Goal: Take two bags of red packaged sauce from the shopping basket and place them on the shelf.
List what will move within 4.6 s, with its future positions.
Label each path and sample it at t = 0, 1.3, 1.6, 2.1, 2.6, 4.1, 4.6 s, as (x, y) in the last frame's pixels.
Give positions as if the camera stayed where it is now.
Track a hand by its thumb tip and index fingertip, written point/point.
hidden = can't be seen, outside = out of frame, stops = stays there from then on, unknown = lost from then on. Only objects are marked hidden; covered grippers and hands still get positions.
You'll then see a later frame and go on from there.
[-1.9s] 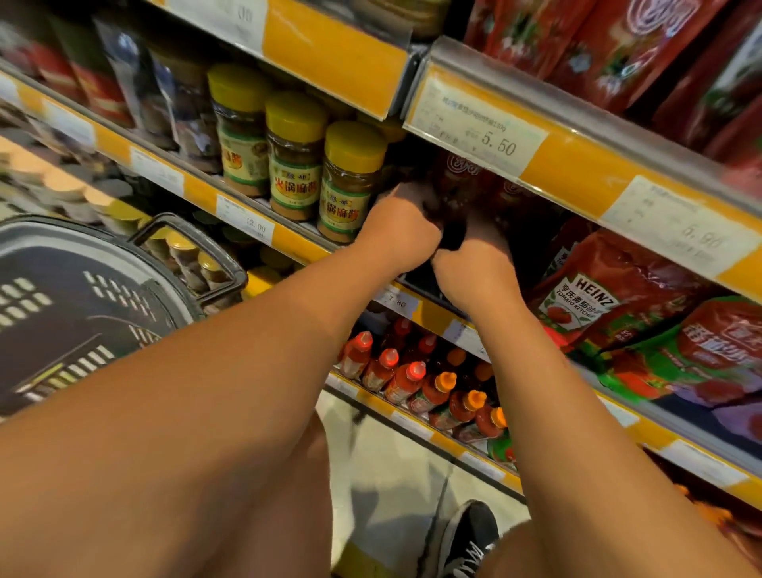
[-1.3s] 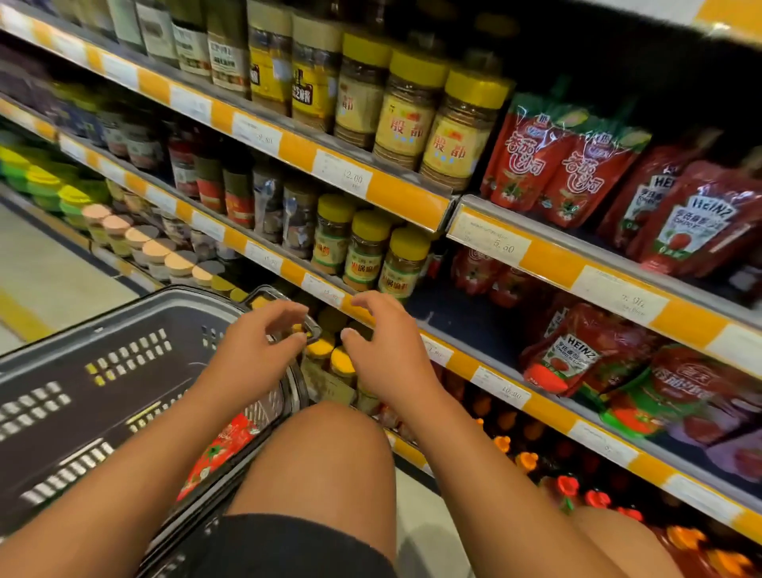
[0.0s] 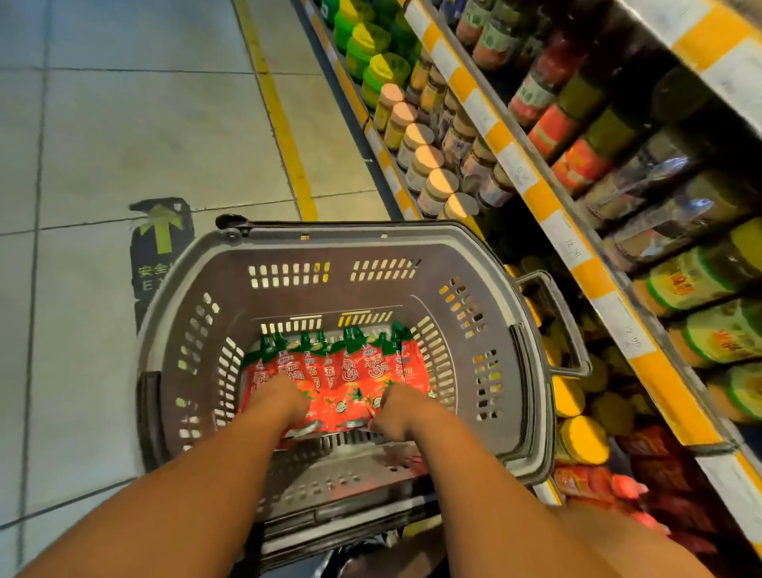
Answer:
red sauce pouch with green cap: (298, 381) (303, 380) (302, 379) (304, 378) (335, 379) outside outside
red sauce pouch with green cap: (379, 374) (379, 374) (380, 375) (374, 373) (407, 371) outside outside
left hand: (299, 403)/(286, 407) (316, 405)/(293, 396) (319, 405)/(295, 398) (314, 407)/(295, 392) (329, 400)/(321, 389) outside outside
right hand: (385, 427)/(387, 426) (381, 400)/(397, 380) (373, 407)/(395, 395) (378, 401)/(386, 385) (409, 375)/(422, 367) outside outside

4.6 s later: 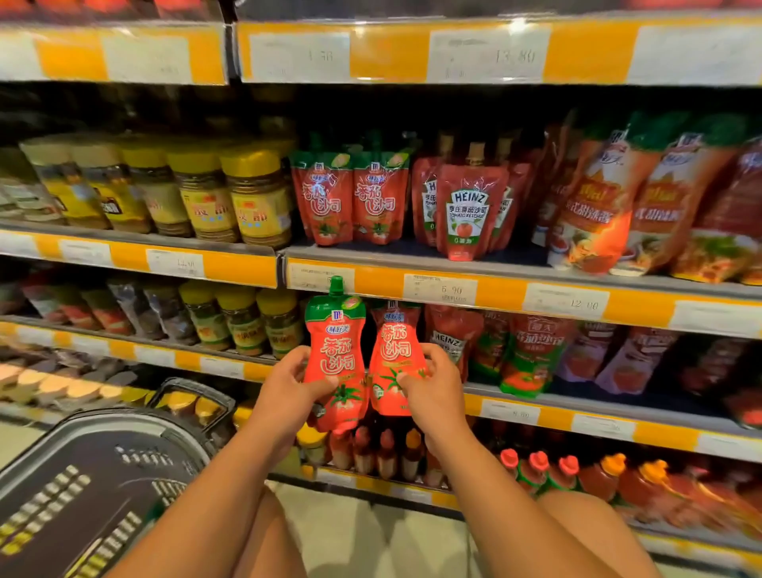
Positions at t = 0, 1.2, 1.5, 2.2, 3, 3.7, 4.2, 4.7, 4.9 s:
red sauce pouch with green cap: (336, 355) (344, 321) (344, 320) (342, 322) (354, 309) (361, 299) (355, 300) (343, 306) (343, 306)
red sauce pouch with green cap: (395, 360) (387, 327) (387, 324) (383, 325) (391, 311) (395, 299) (388, 302) (374, 308) (374, 308)
left hand: (337, 383)/(332, 363) (340, 334)/(336, 313) (338, 340)/(335, 313) (334, 347)/(325, 354) (359, 331)/(345, 338) (361, 314)/(352, 322) (349, 335)/(349, 332) (230, 405)/(224, 416) (103, 490)/(89, 511)
right hand: (401, 376)/(403, 353) (399, 346)/(405, 318) (400, 354)/(415, 317) (384, 369)/(390, 350) (365, 356)/(383, 343) (376, 346)/(387, 327) (371, 357)/(374, 336) (295, 407)/(292, 421) (229, 437)/(229, 454)

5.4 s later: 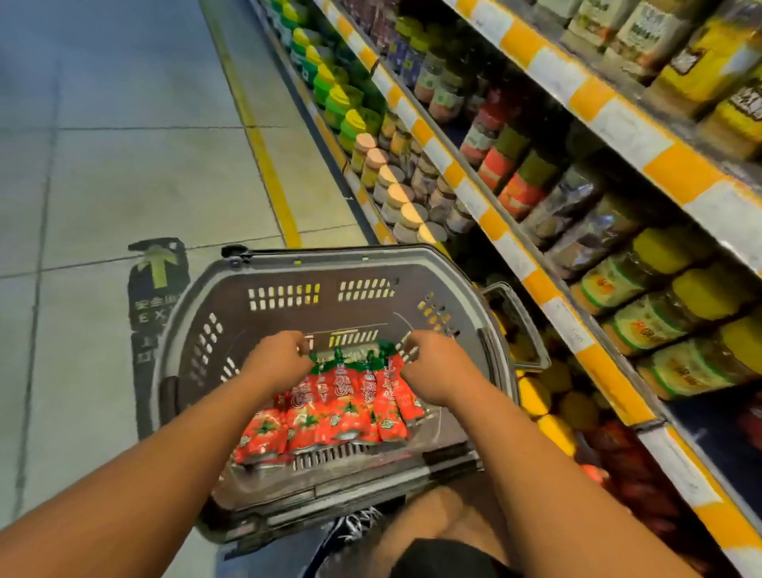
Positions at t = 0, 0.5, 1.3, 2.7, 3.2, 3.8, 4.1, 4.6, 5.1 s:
red sauce pouch with green cap: (305, 408) (305, 408) (315, 403) (343, 397) (353, 370) (472, 343) (594, 383) (750, 490) outside
red sauce pouch with green cap: (346, 399) (346, 399) (346, 399) (383, 386) (414, 367) (560, 365) (701, 464) outside outside
left hand: (305, 360)/(309, 358) (311, 398)/(294, 403) (310, 409)/(306, 403) (349, 405)/(348, 409) (367, 361)/(354, 383) (482, 374)/(464, 352) (608, 405)/(594, 395) outside/(737, 491) outside
right hand: (410, 366)/(405, 353) (376, 402)/(385, 380) (371, 421)/(374, 416) (379, 393)/(395, 389) (419, 363)/(446, 380) (614, 404)/(601, 396) outside outside outside

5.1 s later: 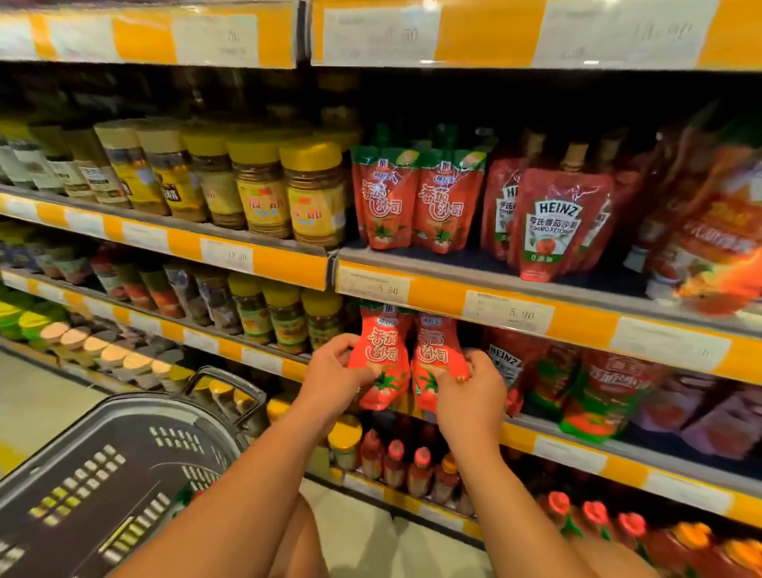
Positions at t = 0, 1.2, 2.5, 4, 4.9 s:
red sauce pouch with green cap: (382, 355) (393, 334) (395, 326) (398, 317) (357, 333)
red sauce pouch with green cap: (437, 361) (434, 336) (432, 333) (433, 323) (394, 340)
left hand: (378, 373)/(374, 354) (389, 352)/(371, 330) (396, 355)/(383, 351) (402, 339)/(389, 337) (171, 467)/(175, 433)
right hand: (439, 367)/(447, 361) (429, 357)/(456, 328) (423, 383)/(436, 384) (414, 383)/(427, 363) (243, 447)/(255, 408)

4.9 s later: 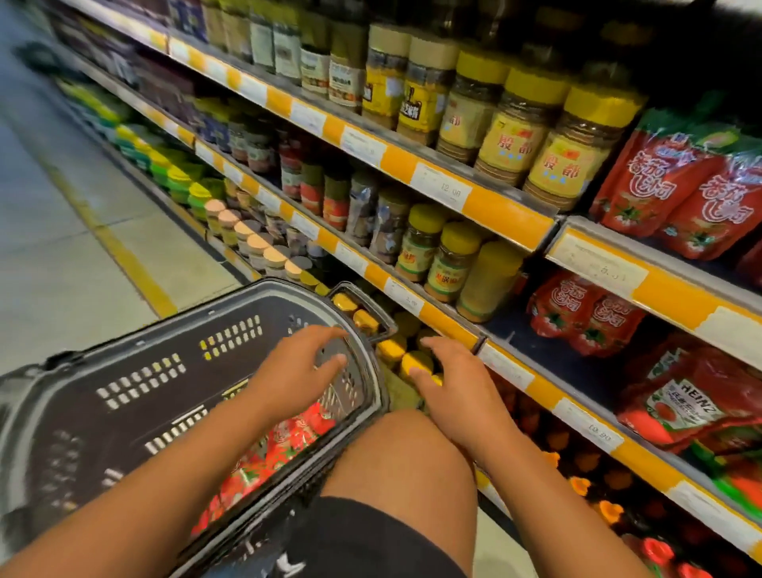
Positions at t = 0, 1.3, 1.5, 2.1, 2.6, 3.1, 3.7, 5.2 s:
red sauce pouch with green cap: hidden (177, 464) (177, 464) (177, 464) (190, 491) (178, 462) (154, 376) (553, 342)
red sauce pouch with green cap: hidden (171, 497) (174, 498) (268, 414) (277, 412) (262, 395) (271, 345) (594, 375)
left hand: (345, 354)/(348, 328) (190, 492)/(174, 506) (196, 496)/(178, 511) (250, 416)/(257, 419) (203, 517)/(194, 521) (191, 481)/(185, 480) (179, 381)/(169, 372) (520, 344)/(512, 328)
right hand: (414, 364)/(423, 334) (259, 436)/(270, 411) (261, 440)/(271, 416) (265, 440)/(266, 424) (274, 432)/(275, 417) (257, 415)/(260, 403) (264, 372)/(266, 357) (588, 378)/(606, 365)

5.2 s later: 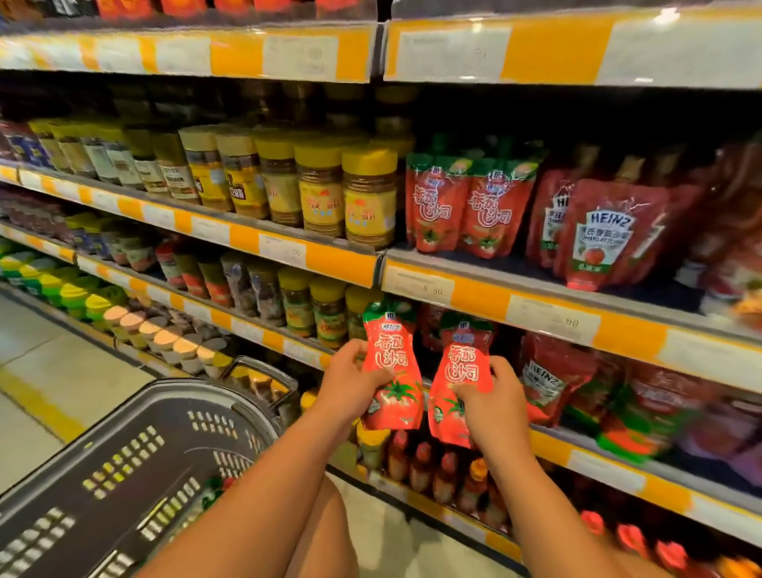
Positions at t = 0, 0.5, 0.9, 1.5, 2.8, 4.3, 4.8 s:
red sauce pouch with green cap: (391, 369) (424, 331) (427, 332) (426, 334) (440, 326) (432, 320) (432, 320)
red sauce pouch with green cap: (461, 381) (476, 346) (477, 348) (476, 348) (482, 334) stops
left hand: (391, 373)/(382, 360) (420, 333)/(414, 310) (422, 344)/(415, 316) (415, 353)/(401, 348) (437, 328)/(424, 334) (197, 427)/(196, 410) (86, 556)/(80, 555)
right hand: (458, 385)/(466, 369) (478, 359)/(487, 341) (478, 371)/(506, 333) (467, 375)/(497, 348) (453, 373)/(467, 343) (240, 423)/(246, 376) (152, 519)/(162, 479)

